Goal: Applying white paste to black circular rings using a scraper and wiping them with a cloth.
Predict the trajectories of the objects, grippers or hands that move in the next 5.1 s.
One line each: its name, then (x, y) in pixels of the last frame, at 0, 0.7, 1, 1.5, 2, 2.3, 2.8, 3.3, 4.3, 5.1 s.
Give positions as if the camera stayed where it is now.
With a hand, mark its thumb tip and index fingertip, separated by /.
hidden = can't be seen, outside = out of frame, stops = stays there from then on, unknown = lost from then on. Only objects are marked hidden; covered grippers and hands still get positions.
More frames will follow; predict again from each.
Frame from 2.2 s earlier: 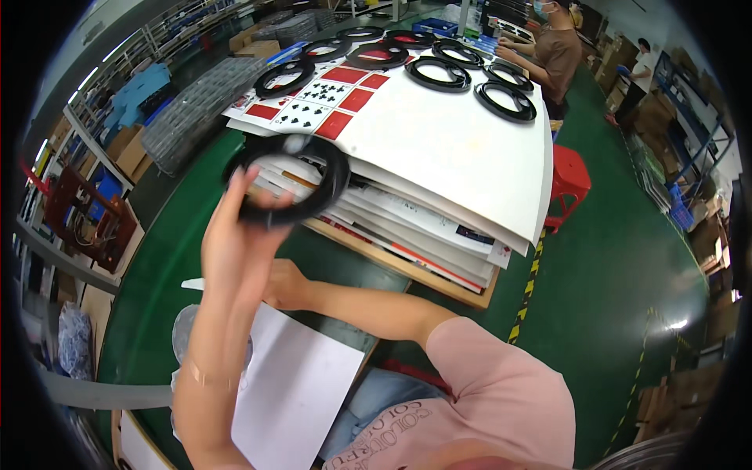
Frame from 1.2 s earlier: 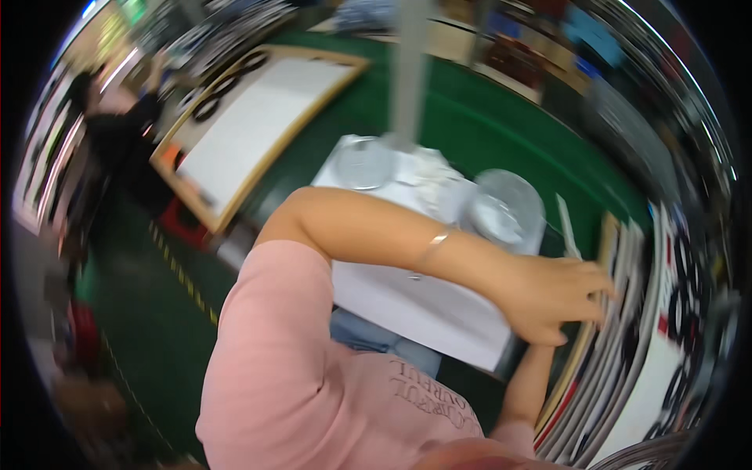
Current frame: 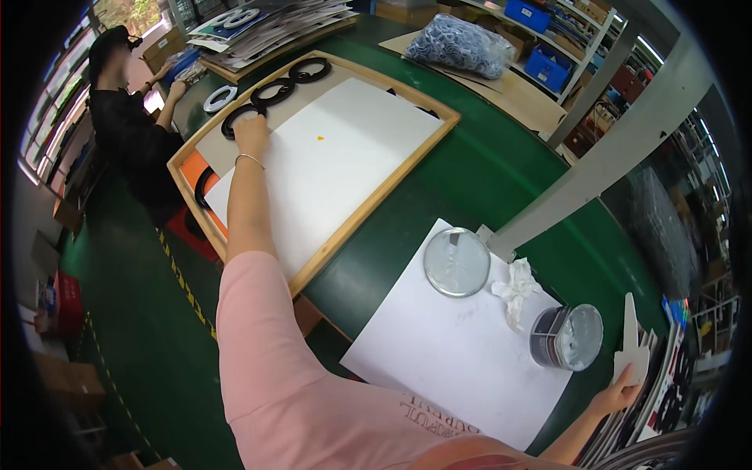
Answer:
black plastic ring: (243, 122) (279, 109) (298, 174) (291, 161) (289, 161) (284, 154) (350, 209) (569, 397) (567, 411) (563, 408)
white scraper: (631, 343) (638, 348) (648, 334) (644, 349) (625, 356) (615, 355) (614, 349) (610, 385) (567, 433) (581, 407)
left hand: (261, 125)/(259, 124) (265, 130)/(263, 127) (268, 196)/(270, 186) (282, 168)/(255, 186) (279, 164)/(266, 173) (267, 156)/(268, 163) (329, 204)/(354, 206) (526, 345)/(530, 346) (536, 356)/(536, 369) (529, 362)/(531, 367)
right hand: (632, 368)/(637, 362) (639, 370)/(644, 364) (650, 361)/(654, 356) (645, 376)/(658, 367) (633, 358)/(646, 340) (627, 352)/(640, 333) (631, 354)/(636, 339) (626, 397)/(638, 384) (569, 454)/(572, 454) (596, 421)/(601, 413)

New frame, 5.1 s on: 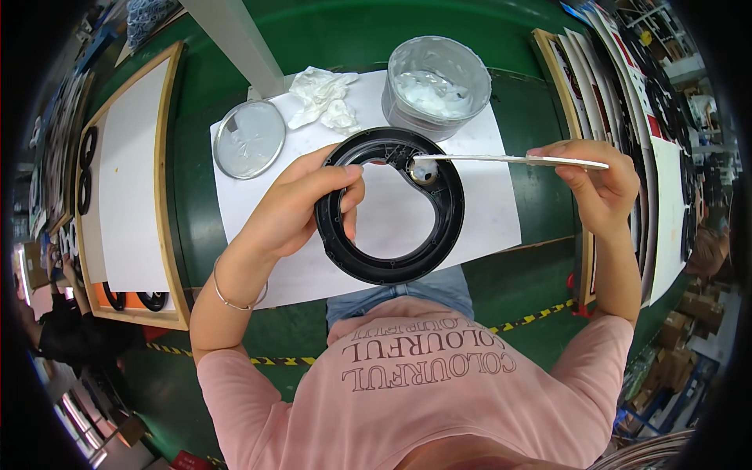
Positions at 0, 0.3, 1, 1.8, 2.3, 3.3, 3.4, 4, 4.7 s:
black plastic ring: (389, 206) (384, 203) (381, 209) (378, 211) (372, 211) (330, 217) (328, 218) (317, 208) (379, 171)
white scraper: (517, 160) (519, 168) (515, 160) (519, 201) (504, 197) (507, 169) (514, 170) (533, 144) (522, 165)
left hand: (353, 165)/(380, 163) (351, 165)/(369, 168) (345, 160)/(364, 168) (345, 161)/(371, 169) (346, 169)/(360, 175) (311, 232)/(321, 192) (309, 236)/(318, 195) (297, 237)/(291, 199) (333, 191)/(345, 151)
right hand: (560, 166)/(558, 151) (558, 178)/(557, 164) (554, 163)/(550, 144) (551, 234)/(559, 213) (548, 208)/(543, 202) (533, 194)/(526, 182) (539, 199)/(533, 187) (553, 155)/(553, 141) (568, 183)/(571, 178)

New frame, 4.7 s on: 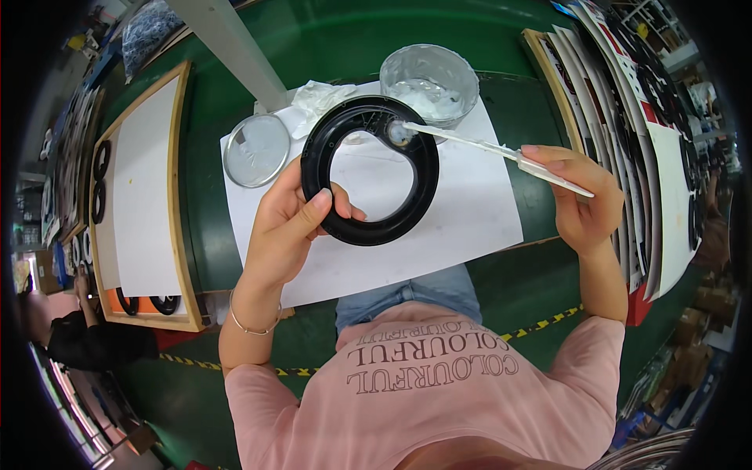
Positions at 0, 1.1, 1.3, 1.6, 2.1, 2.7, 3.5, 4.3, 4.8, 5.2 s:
black plastic ring: (370, 170) (369, 166) (370, 165) (364, 169) (371, 163) (373, 166) (374, 167) (367, 163) (351, 174) (361, 167)
white scraper: (505, 155) (501, 157) (511, 128) (486, 132) (533, 159) (509, 154) (488, 177) (487, 156) (488, 130) (547, 119)
left hand: (327, 189)/(339, 155) (335, 200)/(338, 148) (335, 197)/(338, 148) (322, 195)/(330, 154) (336, 187)/(344, 147) (351, 203)/(347, 145) (352, 201)/(349, 144) (346, 197)/(343, 143) (306, 190)/(317, 159) (310, 181)/(325, 146)
right hand: (554, 169)/(554, 162) (533, 174)/(538, 148) (537, 143)/(536, 120) (519, 159)/(509, 149) (567, 174)/(570, 151) (538, 176)/(542, 149) (536, 195)/(522, 185) (518, 172)/(514, 151) (523, 161)/(510, 147) (572, 149)/(572, 132)

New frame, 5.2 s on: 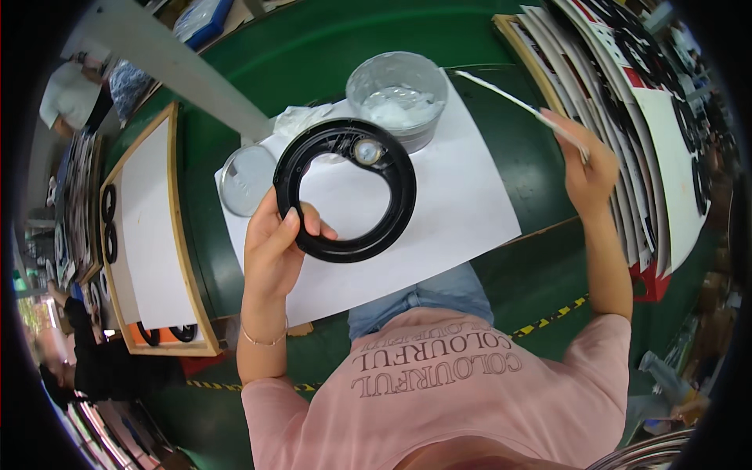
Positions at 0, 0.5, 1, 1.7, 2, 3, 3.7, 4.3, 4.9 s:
black plastic ring: (344, 189) (583, 148) (682, 149) hidden hidden (673, 137) stops
white scraper: (526, 109) (529, 64) (476, 75) (497, 62) (504, 44) (475, 60) hidden hidden (428, 57)
white cardboard sheet with yellow spot: (152, 229) (152, 229) (152, 229) (152, 229) (166, 230) (120, 282) (286, 7) (614, 46) (643, 46)
left hand: (295, 210)/(308, 174) (564, 129)/(555, 109) (686, 139)/(660, 106) (185, 272)/(162, 262) (151, 319)/(155, 314) (170, 391)/(156, 388) (176, 346)/(128, 324) (581, 32)/outside (620, 25)/(610, 15)
right hand: (558, 136)/(555, 119) (560, 132)/(566, 100) (493, 102)/(494, 88) (518, 83)/(520, 75) (519, 61)/(524, 57) (500, 74)/(502, 71) (459, 91)/(460, 80) (462, 93)/(462, 80) (465, 104)/(469, 92)

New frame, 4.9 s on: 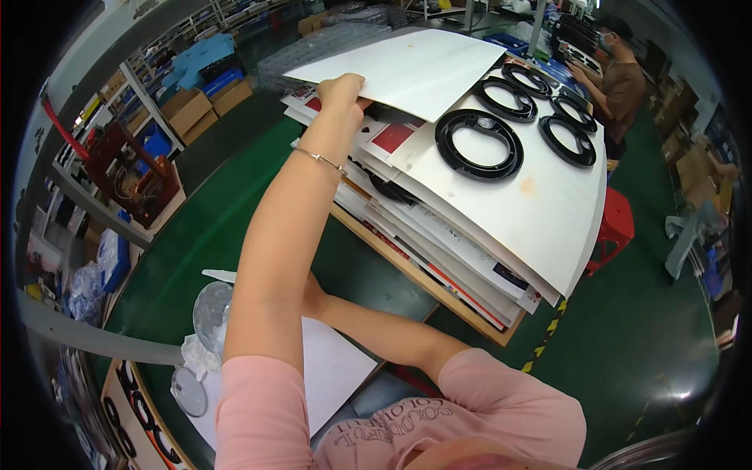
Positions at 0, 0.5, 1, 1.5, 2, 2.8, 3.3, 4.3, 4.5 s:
black plastic ring with notch: outside outside outside outside outside outside (202, 459) (219, 399) (221, 400)
white scraper: (221, 276) (220, 272) (223, 271) (286, 213) (269, 169) (214, 302) (223, 295) (268, 381) (272, 385)
white cardboard sheet with yellow spot: (405, 68) (399, 81) (362, 93) stops
left hand: (362, 79)/(353, 75) (357, 98)/(305, 97) (303, 343)/(310, 303) (192, 461)/(183, 457) outside outside outside/(196, 464) (201, 398)/(213, 383) (203, 399)/(215, 385)
right hand: (270, 288)/(265, 280) (276, 280)/(265, 277) (264, 297)/(250, 283) (304, 223)/(308, 211) (288, 186)/(305, 185) (205, 293)/(194, 272) (217, 284)/(214, 266) (297, 382)/(279, 391) (299, 385)/(284, 396)

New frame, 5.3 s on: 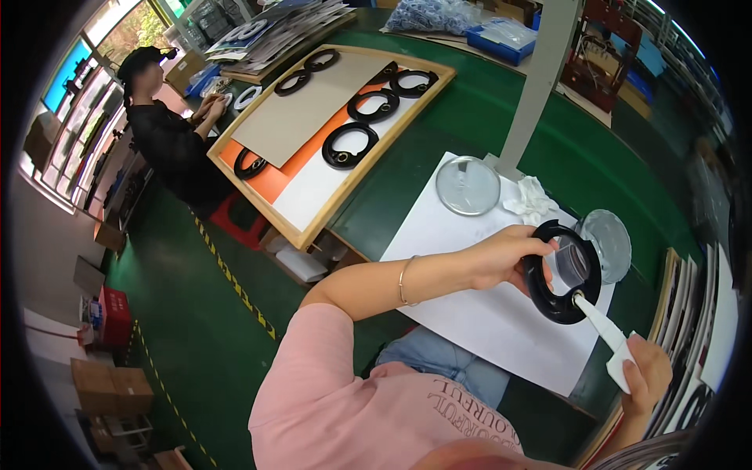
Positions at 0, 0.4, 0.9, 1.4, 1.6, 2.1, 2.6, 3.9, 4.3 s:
black plastic ring with notch: (563, 273) (560, 258) (556, 254) (550, 259) (550, 257) (548, 255) (545, 257) (524, 259) (510, 255)
white scraper: (610, 337) (649, 325) (613, 318) (592, 329) (590, 329) (605, 320) (587, 330) (621, 295) (602, 324)
left hand: (550, 244)/(553, 246) (545, 240)/(549, 236) (527, 229)/(535, 228) (518, 225)/(534, 232) (517, 225)/(532, 232) (520, 231)/(530, 230) (516, 228)/(528, 232) (489, 243)/(494, 249) (472, 229)/(477, 243)
right hand: (627, 366)/(631, 362) (659, 353)/(675, 338) (635, 339)/(645, 328) (606, 357)/(613, 353) (606, 360)/(608, 356) (628, 342)/(632, 332) (602, 360)/(603, 354) (627, 326)/(636, 313) (605, 354)/(606, 341)

